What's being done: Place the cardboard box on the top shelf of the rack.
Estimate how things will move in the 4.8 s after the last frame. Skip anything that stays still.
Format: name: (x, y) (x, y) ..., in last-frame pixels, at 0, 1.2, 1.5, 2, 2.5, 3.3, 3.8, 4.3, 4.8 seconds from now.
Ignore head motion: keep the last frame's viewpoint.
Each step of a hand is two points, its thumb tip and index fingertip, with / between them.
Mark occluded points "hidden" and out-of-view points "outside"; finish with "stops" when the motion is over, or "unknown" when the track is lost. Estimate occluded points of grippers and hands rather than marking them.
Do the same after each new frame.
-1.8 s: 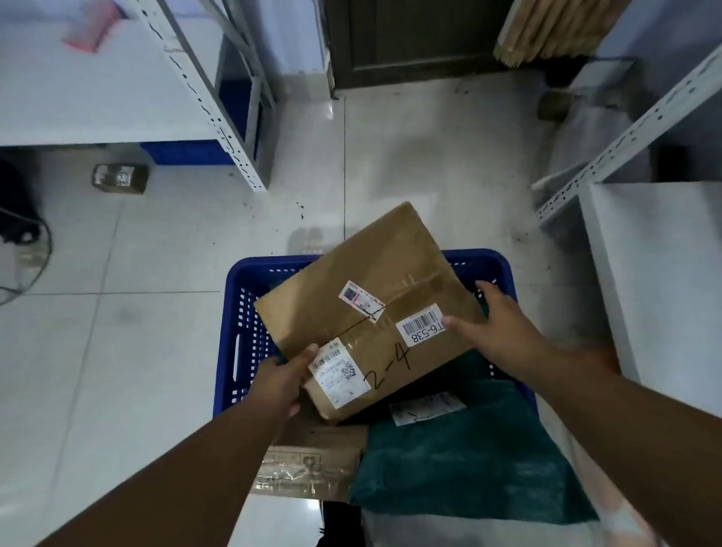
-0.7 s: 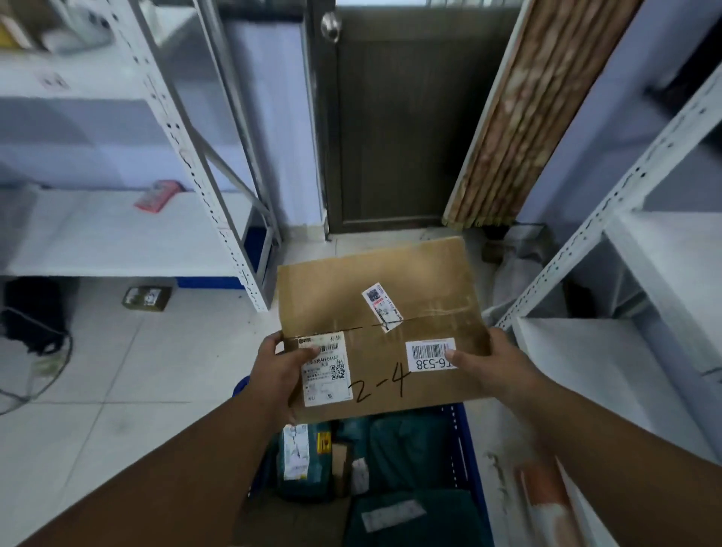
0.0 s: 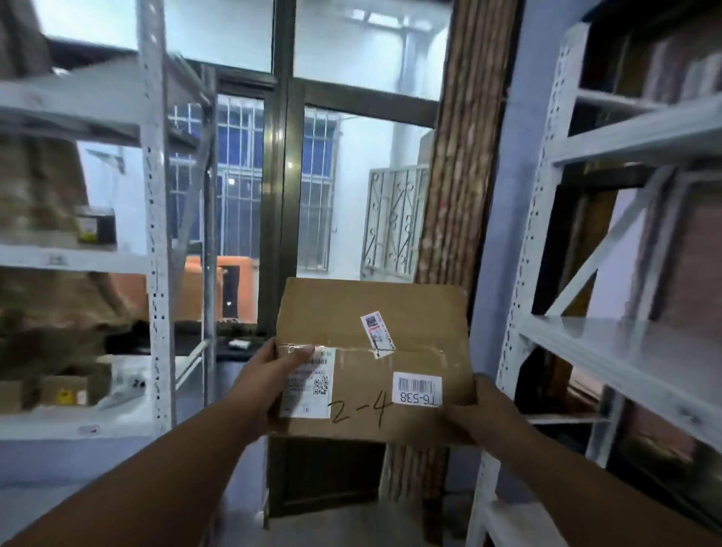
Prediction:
taped cardboard box marked 2-4: (373, 361) outside outside hidden hidden hidden hidden hidden hidden
left hand: (314, 347)/(308, 343) outside outside outside unknown
right hand: (433, 399)/(454, 371) outside unknown

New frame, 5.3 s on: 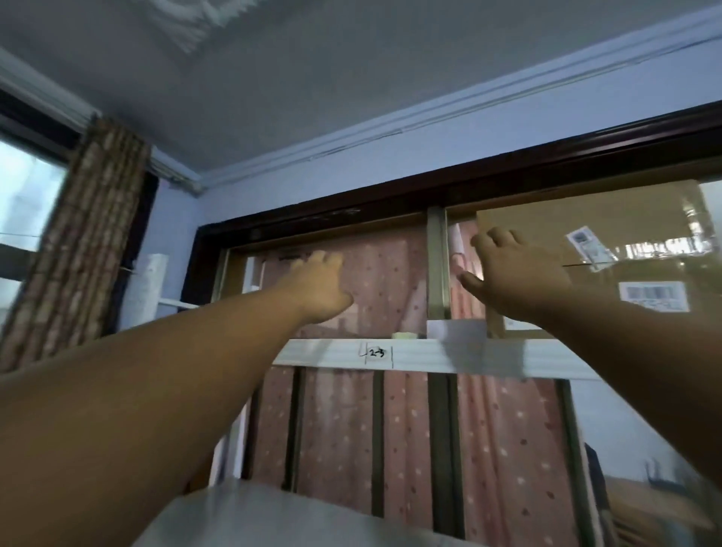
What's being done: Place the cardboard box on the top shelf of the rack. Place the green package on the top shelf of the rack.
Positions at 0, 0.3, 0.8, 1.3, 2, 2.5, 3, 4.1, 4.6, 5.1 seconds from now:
left hand: (353, 293)/(340, 254) (214, 381)/(213, 349) outside outside unknown
right hand: (457, 270)/(477, 239) (302, 338)/(322, 307) outside/(113, 538) outside unknown

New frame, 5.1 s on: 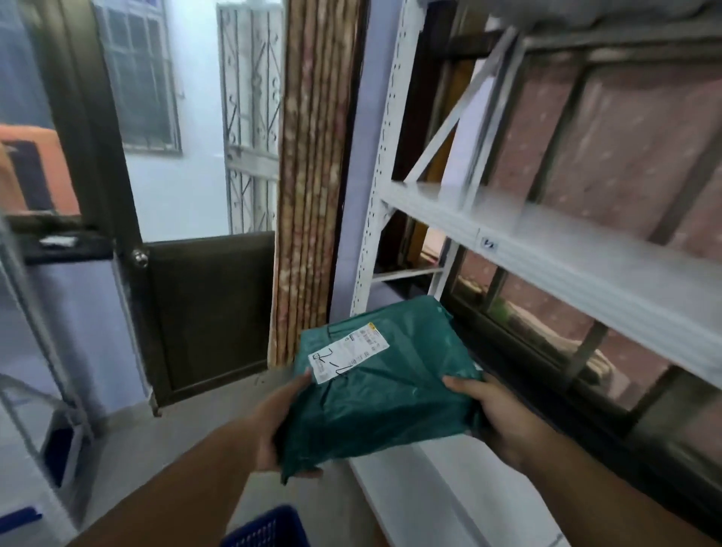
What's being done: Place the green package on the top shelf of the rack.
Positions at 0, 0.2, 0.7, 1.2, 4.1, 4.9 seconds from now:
green plastic package: (380, 383) (408, 304) (497, 171) (608, 53) hidden hidden
left hand: (319, 372)/(326, 416) (345, 291)/(346, 327) (418, 140)/(414, 179) (518, 14)/(487, 93) unknown
right hand: (438, 385)/(439, 371) (473, 316)/(472, 296) (591, 217)/(570, 207) outside unknown

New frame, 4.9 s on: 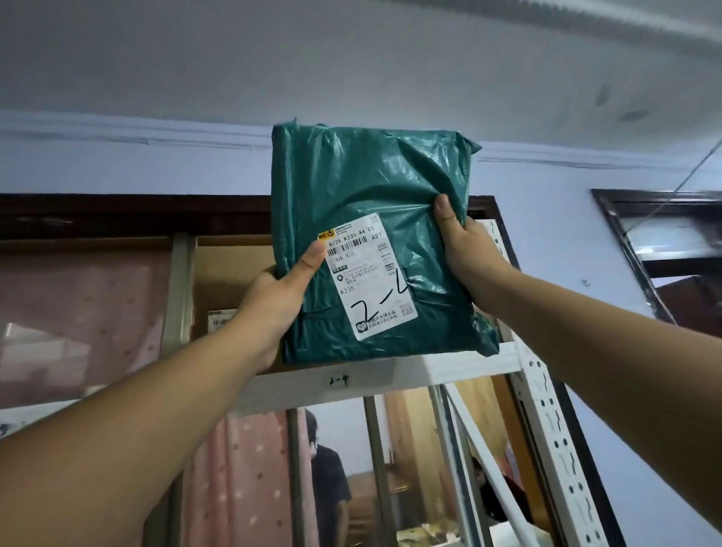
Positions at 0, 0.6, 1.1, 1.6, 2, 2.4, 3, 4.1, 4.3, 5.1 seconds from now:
green plastic package: (376, 245) (425, 272) (416, 289) (413, 294) (421, 294) (418, 297) (419, 296) (398, 285) (398, 285) hidden
left hand: (329, 238)/(324, 271) (379, 275)/(364, 290) (389, 289)/(365, 299) (391, 327)/(358, 311) (391, 337)/(378, 321) (392, 339)/(376, 322) (394, 339)/(371, 317) (177, 308)/(163, 282) (54, 327)/(38, 289) unknown
right hand: (436, 190)/(423, 224) (458, 226)/(452, 246) (445, 247)/(441, 265) (431, 274)/(453, 267) (455, 286)/(464, 287) (466, 302)/(464, 296) (472, 302)/(472, 272) (289, 287)/(300, 260) (193, 299)/(207, 278) outside

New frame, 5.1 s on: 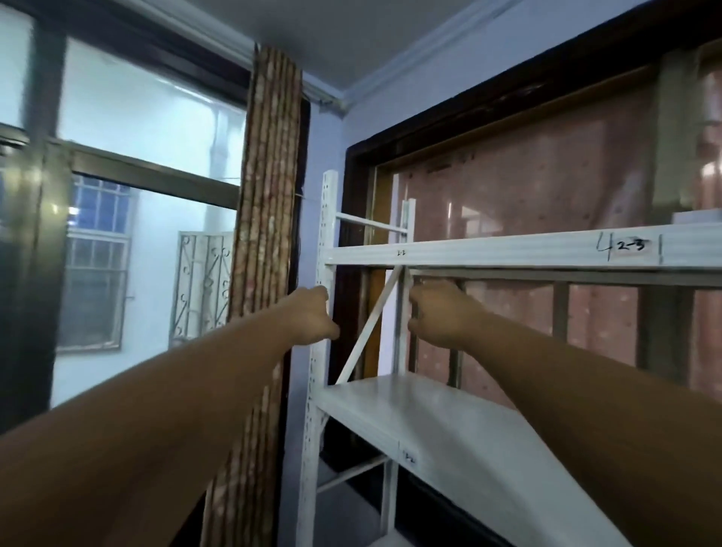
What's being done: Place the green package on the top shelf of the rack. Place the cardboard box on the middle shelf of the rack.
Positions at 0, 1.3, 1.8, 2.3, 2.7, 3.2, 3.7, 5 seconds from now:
left hand: (341, 334)/(324, 301) outside outside unknown
right hand: (406, 323)/(409, 312) outside outside outside unknown

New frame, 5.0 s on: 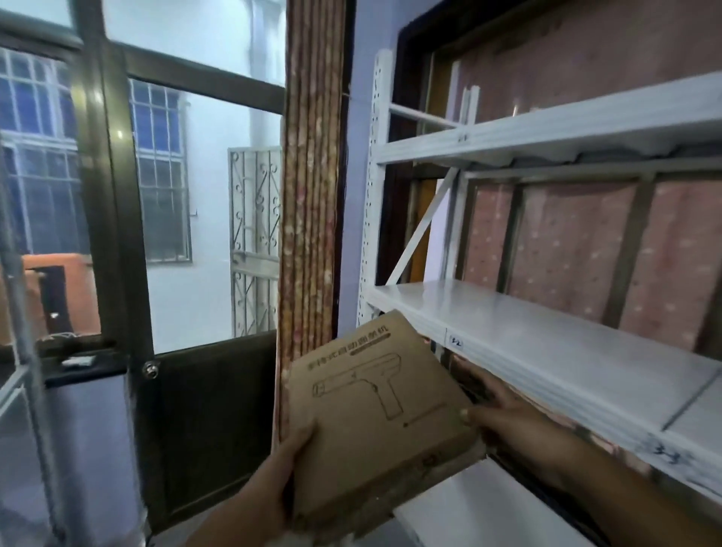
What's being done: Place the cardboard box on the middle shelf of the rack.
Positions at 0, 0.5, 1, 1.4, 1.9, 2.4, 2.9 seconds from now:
flat cardboard box with noodle maker drawing: (381, 423) (421, 282) (506, 90) (602, 47) outside outside outside
left hand: (326, 420)/(323, 445) (387, 291)/(366, 296) (484, 166)/(434, 172) (540, 152)/(528, 125) outside outside/(618, 65) outside
right hand: (456, 411)/(456, 363) (511, 308)/(513, 272) (447, 99)/(468, 109) outside outside outside outside

